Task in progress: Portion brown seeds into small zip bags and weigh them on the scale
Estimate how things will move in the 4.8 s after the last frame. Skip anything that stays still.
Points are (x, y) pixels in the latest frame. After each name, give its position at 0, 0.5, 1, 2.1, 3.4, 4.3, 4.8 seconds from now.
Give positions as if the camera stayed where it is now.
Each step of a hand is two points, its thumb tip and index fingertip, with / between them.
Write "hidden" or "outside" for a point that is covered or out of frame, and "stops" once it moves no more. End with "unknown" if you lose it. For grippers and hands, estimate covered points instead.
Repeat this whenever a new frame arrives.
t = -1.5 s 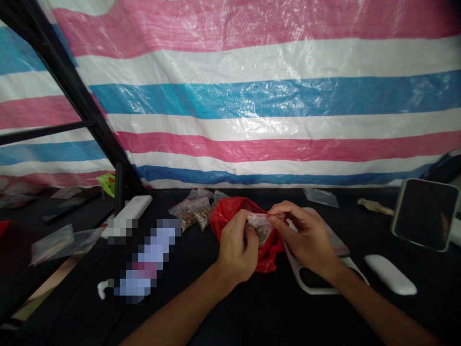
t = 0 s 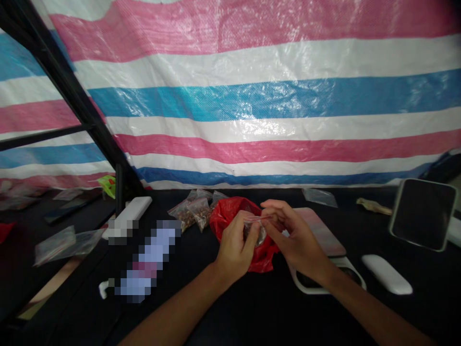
small zip bag of brown seeds: (256, 228) (263, 234) (263, 231) (196, 201) stops
small clear zip bag: hidden hidden hidden (312, 196) (224, 199) (222, 211) (220, 207)
small clear plastic scoop cup: hidden hidden hidden (254, 225) (256, 226) (259, 218) (252, 215)
red plastic bag of seeds: (243, 226) (243, 226) (243, 226) (243, 226) (243, 226) (243, 238) (241, 224)
left hand: (256, 224)/(259, 222) (258, 229)/(260, 231) (254, 225)/(258, 225) (228, 207)/(233, 208) (230, 198)/(225, 188) (231, 214)/(219, 209) (232, 212)/(222, 202)
right hand: (263, 219)/(263, 205) (263, 224)/(266, 209) (267, 218)/(267, 200) (310, 197)/(310, 204) (262, 229)/(252, 219) (272, 222)/(253, 212) (262, 217)/(251, 213)

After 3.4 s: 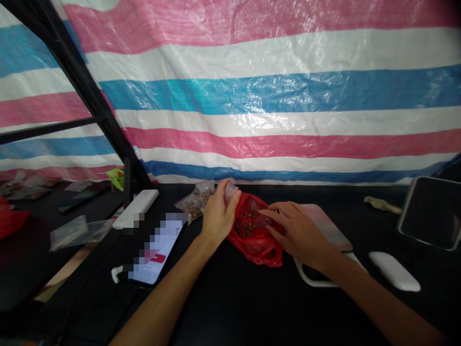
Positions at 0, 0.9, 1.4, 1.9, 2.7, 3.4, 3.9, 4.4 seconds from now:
small clear zip bag: (230, 193) (228, 205) (226, 201) (231, 205) (228, 204) (230, 202) stops
small clear plastic scoop cup: (262, 220) (265, 213) (258, 210) (256, 219) (255, 218) (255, 215) (258, 211) (259, 212)
red plastic bag of seeds: (254, 229) (256, 229) (254, 217) (253, 221) (251, 220) (251, 214) (252, 217) (253, 220)
left hand: (237, 192)/(232, 183) (237, 208)/(225, 204) (238, 206)/(229, 196) (246, 213)/(233, 201) (246, 207)/(227, 198) (251, 214)/(231, 197) (245, 214)/(231, 197) (250, 212)/(235, 198)
right hand: (268, 224)/(258, 214) (278, 217)/(259, 206) (268, 212)/(257, 208) (261, 225)/(250, 215) (258, 222)/(250, 212) (261, 221)/(251, 208) (266, 218)/(258, 207) (271, 218)/(258, 207)

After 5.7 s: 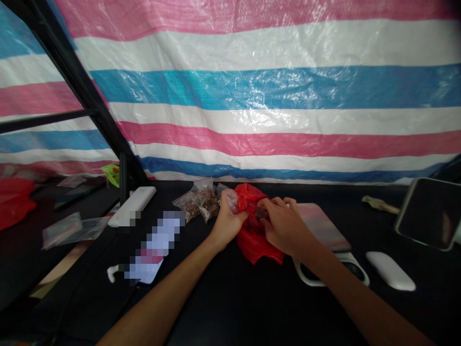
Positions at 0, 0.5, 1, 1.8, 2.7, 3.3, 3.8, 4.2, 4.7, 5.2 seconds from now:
small clear zip bag: (231, 200) (232, 200) (243, 207) (242, 210) (244, 214) (247, 214) (242, 211) (237, 207) (229, 202) (227, 201)
small clear plastic scoop cup: (261, 212) (260, 206) (257, 201) (254, 208) (250, 207) (254, 209) (258, 201) (270, 205) (262, 210) (255, 205)
red plastic bag of seeds: (253, 223) (257, 221) (258, 228) (258, 228) (258, 228) (258, 228) (258, 228) (258, 228) (255, 222) (248, 212)
left hand: (250, 212)/(237, 195) (247, 206)/(241, 196) (248, 209)/(250, 192) (253, 215)/(250, 193) (253, 218)/(252, 192) (259, 217)/(254, 212) (256, 210)/(247, 212) (244, 211)/(236, 204) (237, 210)/(234, 200) (233, 204)/(230, 198)
right hand: (266, 219)/(258, 210) (269, 211)/(257, 201) (259, 208)/(252, 193) (260, 213)/(248, 203) (253, 214)/(248, 201) (259, 214)/(251, 204) (263, 206)/(257, 197) (283, 210)/(267, 203) (271, 213)/(259, 206) (265, 210)/(254, 201)

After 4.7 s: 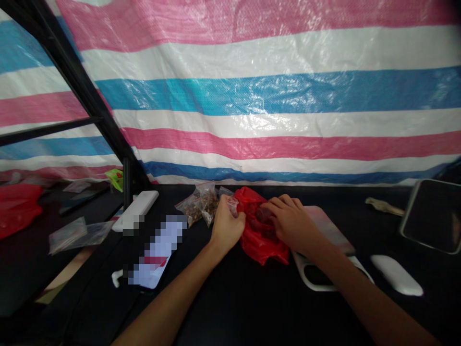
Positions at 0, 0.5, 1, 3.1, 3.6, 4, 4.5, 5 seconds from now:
small clear zip bag: (231, 206) (229, 205) (228, 203) (231, 204) (244, 215) (243, 212) (242, 205) (265, 203)
small clear plastic scoop cup: (264, 213) (257, 209) (258, 216) (260, 214) (255, 206) (265, 196) (263, 210) (264, 220)
red plastic bag of seeds: (257, 226) (250, 216) (254, 215) (251, 216) (256, 219) (256, 219) (256, 219) (262, 225)
left hand: (239, 213)/(236, 204) (235, 208)/(232, 202) (238, 211)/(235, 202) (244, 217)/(234, 201) (248, 215)/(247, 212) (247, 212)/(245, 209) (249, 216)/(243, 191) (256, 218)/(257, 212)
right hand: (273, 216)/(261, 210) (267, 214)/(256, 204) (266, 221)/(256, 213) (266, 223)/(256, 214) (265, 210)/(254, 199) (268, 204)/(261, 191) (255, 214)/(253, 200) (275, 196)/(273, 186)

